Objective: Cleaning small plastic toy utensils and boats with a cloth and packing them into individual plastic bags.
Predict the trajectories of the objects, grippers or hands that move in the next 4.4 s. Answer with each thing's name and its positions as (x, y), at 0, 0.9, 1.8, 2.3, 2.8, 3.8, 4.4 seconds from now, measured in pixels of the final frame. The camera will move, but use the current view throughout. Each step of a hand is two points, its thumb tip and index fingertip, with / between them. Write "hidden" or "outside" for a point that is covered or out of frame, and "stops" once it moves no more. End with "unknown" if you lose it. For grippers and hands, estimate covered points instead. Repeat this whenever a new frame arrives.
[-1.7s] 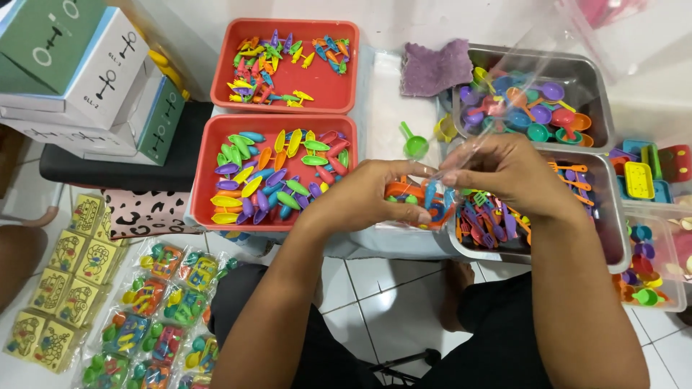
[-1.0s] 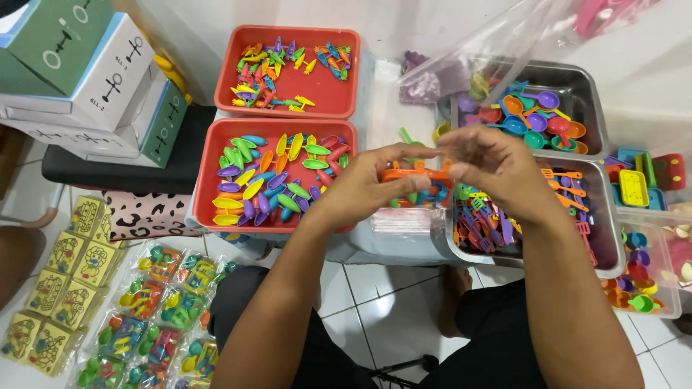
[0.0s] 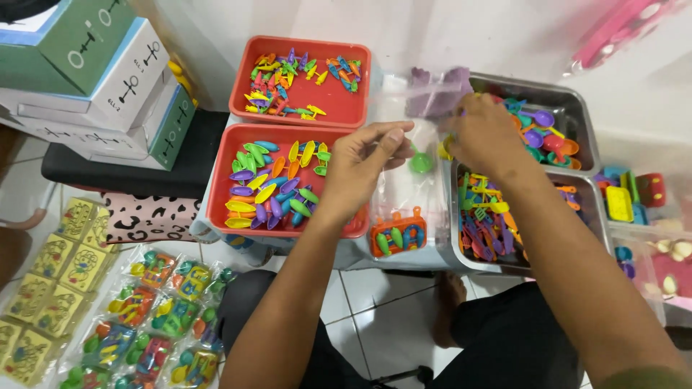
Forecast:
clear plastic bag: (409, 168) (416, 178) (430, 174) (408, 164) (422, 133) (458, 143) (515, 132)
orange toy tray with small toys: (398, 236) (394, 234) (400, 236) (393, 230) (412, 182) (416, 179) (437, 191)
yellow toy pot: (446, 149) (469, 113) (428, 166) (386, 218) (402, 149) (391, 161) (426, 176)
green toy frying pan: (421, 162) (421, 162) (421, 162) (421, 162) (442, 153) (502, 128) (639, 149)
left hand: (399, 133)/(410, 124) (430, 165)/(436, 151) (427, 162)/(438, 140) (399, 135)/(412, 117) (417, 167)/(419, 143) (413, 182)/(413, 155) (442, 198)/(443, 174)
right hand: (452, 144)/(448, 131) (474, 118)/(501, 110) (478, 173)/(514, 97) (401, 212)/(393, 191) (496, 135)/(462, 104) (535, 118)/(531, 111) outside

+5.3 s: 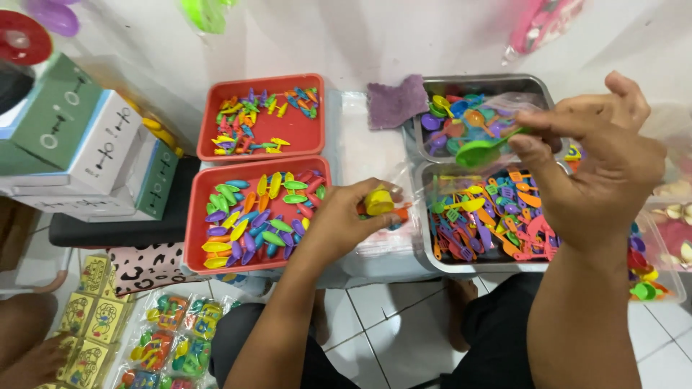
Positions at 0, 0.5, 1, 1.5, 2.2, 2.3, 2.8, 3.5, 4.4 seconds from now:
clear plastic bag: (449, 162) (441, 154) (401, 119) (379, 127) (373, 171) (374, 171) (377, 170) (372, 166) (412, 188)
orange toy tray with small toys: (389, 213) (388, 217) (385, 214) (382, 213) hidden hidden hidden hidden (415, 223)
yellow toy pot: (378, 202) (376, 198) (366, 184) (363, 182) (362, 196) (362, 196) (364, 175) (355, 172) (392, 207)
green toy frying pan: (479, 152) (412, 198) (398, 184) (392, 183) (383, 189) (383, 190) (388, 179) (372, 178) (420, 203)
left hand: (397, 222)/(395, 195) (395, 222)/(396, 192) (388, 195)/(385, 169) (381, 182)/(381, 171) (361, 168)/(373, 160) (361, 169)/(369, 160) (354, 168)/(353, 162) (344, 162)/(339, 156) (403, 239)/(402, 170)
right hand: (505, 134)/(525, 121) (473, 166)/(459, 96) (407, 199)/(405, 164) (399, 190)/(402, 169) (409, 170)/(403, 164) (407, 171)/(402, 165) (415, 164)/(416, 153) (415, 154)/(419, 144) (454, 155)/(469, 150)

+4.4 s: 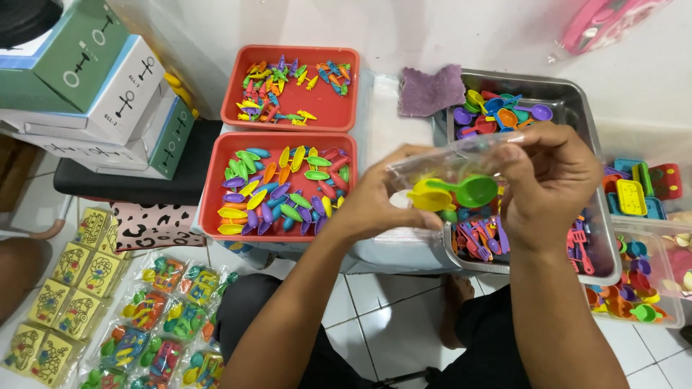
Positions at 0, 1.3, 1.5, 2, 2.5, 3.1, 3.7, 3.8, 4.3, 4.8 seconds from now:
clear plastic bag: (454, 178) (398, 174) (384, 152) (406, 133) (422, 133) (434, 137) (425, 133) (423, 135) (438, 155) (446, 191)
orange toy tray with small toys: (452, 214) (394, 199) (386, 197) (411, 174) (422, 170) (420, 171) (414, 170) (416, 173) (416, 179) (416, 207)
yellow toy pot: (429, 196) (377, 191) (366, 186) (387, 145) (402, 140) (415, 140) (404, 133) (405, 137) (426, 160) (441, 190)
green toy frying pan: (475, 191) (401, 188) (391, 181) (421, 139) (437, 133) (449, 147) (438, 140) (438, 144) (452, 168) (461, 207)
left hand: (438, 229)/(443, 159) (390, 141)/(398, 133) (363, 128)/(373, 115) (393, 166)/(393, 149) (407, 173)/(396, 162) (413, 182)/(406, 172) (413, 169)/(402, 129) (410, 174)/(398, 131) (421, 191)/(410, 151) (423, 218)/(426, 184)
right hand: (505, 148)/(522, 145) (412, 219)/(411, 143) (403, 217)/(398, 151) (426, 189)/(465, 119) (438, 183)/(489, 106) (452, 175)/(456, 150) (435, 174)/(437, 152) (440, 178)/(441, 149) (500, 136)/(496, 135) (472, 169)/(476, 148)

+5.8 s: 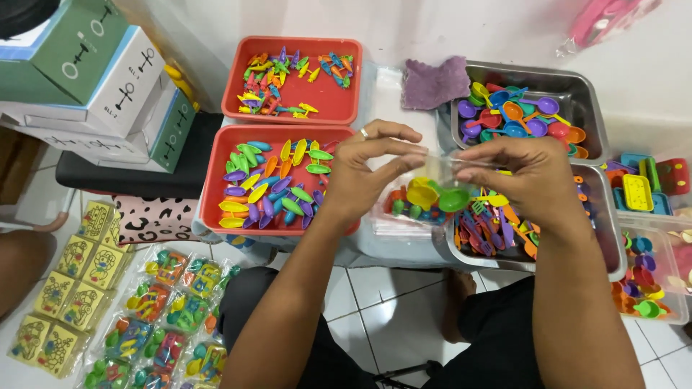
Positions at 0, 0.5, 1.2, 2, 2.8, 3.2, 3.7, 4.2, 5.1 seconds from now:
clear plastic bag: (430, 188) (462, 182) (441, 127) (446, 133) (417, 159) (415, 161) (418, 160) (417, 151) (462, 148)
orange toy tray with small toys: (414, 209) (466, 214) (434, 169) (441, 169) (424, 192) (419, 192) (420, 191) (421, 191) (454, 177)
yellow toy pot: (422, 193) (445, 189) (422, 130) (426, 130) (402, 156) (412, 161) (417, 163) (400, 155) (442, 150)
green toy frying pan: (453, 199) (483, 196) (458, 129) (460, 129) (433, 151) (433, 149) (433, 146) (433, 144) (478, 151)
left hand: (420, 163)/(423, 156) (440, 217)/(438, 129) (416, 155)/(409, 132) (426, 177)/(418, 154) (330, 140)/(419, 104) (375, 138)/(442, 123) (397, 136)/(431, 118) (404, 140)/(413, 91) (449, 200)/(443, 167)
right hand: (462, 177)/(463, 155) (492, 157)/(501, 147) (573, 119)/(471, 136) (463, 162)/(462, 133) (421, 174)/(491, 96) (393, 189)/(396, 120) (410, 183)/(396, 125) (448, 161)/(498, 94) (510, 129)/(509, 127)

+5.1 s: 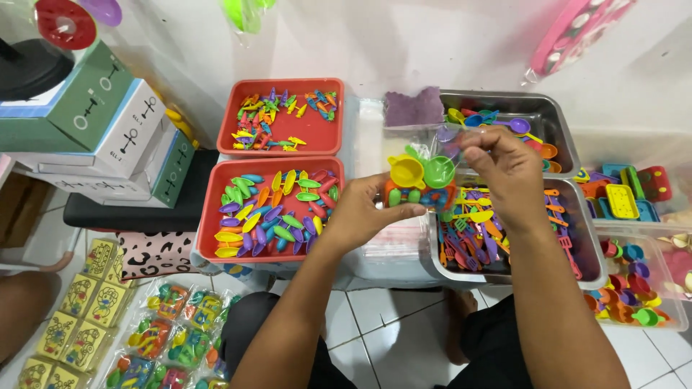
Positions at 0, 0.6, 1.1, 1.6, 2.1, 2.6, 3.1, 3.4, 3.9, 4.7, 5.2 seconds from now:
clear plastic bag: (424, 169) (436, 179) (439, 207) (446, 216) (429, 173) (411, 151) (332, 216) (59, 369) outside outside outside
orange toy tray with small toys: (419, 196) (424, 205) (423, 226) (429, 233) (415, 199) (406, 179) (338, 252) outside outside outside outside
yellow toy pot: (407, 172) (419, 178) (433, 202) (447, 207) (426, 168) (396, 140) (317, 205) (57, 344) outside outside outside
green toy frying pan: (438, 171) (448, 184) (460, 215) (468, 224) (454, 175) (431, 140) (355, 201) (94, 330) outside outside outside
left hand: (417, 216)/(411, 187) (422, 224)/(418, 203) (420, 245)/(413, 229) (424, 251)/(417, 240) (411, 214)/(410, 205) (396, 186)/(390, 167) (326, 256)/(316, 233) (95, 387)/(60, 362) outside outside outside
right hand: (461, 149)/(463, 147) (473, 152)/(472, 147) (459, 182)/(457, 173) (460, 172)/(458, 163) (521, 146)/(476, 112) (430, 186)/(432, 190) (567, 174)/(469, 171) (444, 237)/(417, 213) (262, 359)/(259, 341) (313, 309)/(316, 293) (320, 307)/(319, 292)

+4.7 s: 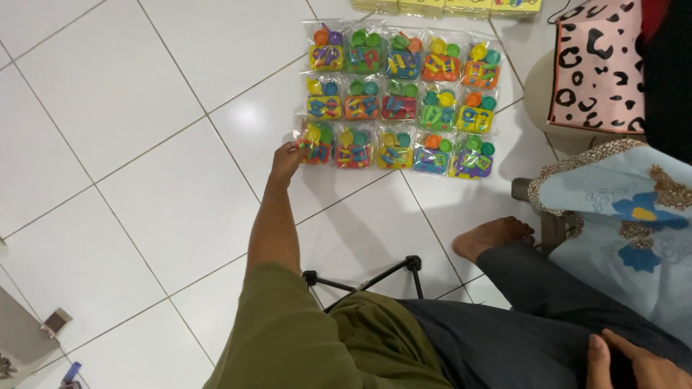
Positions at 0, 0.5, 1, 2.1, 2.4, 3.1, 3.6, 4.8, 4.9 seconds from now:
clear plastic bag: (315, 142) (314, 139) (324, 151) hidden hidden hidden hidden hidden hidden
left hand: (308, 153)/(302, 147) (306, 145)/(295, 142) (343, 138)/(331, 121) outside outside outside outside outside outside
right hand: (597, 338)/(616, 338) (590, 339)/(606, 332) (656, 352)/outside outside outside outside outside outside outside

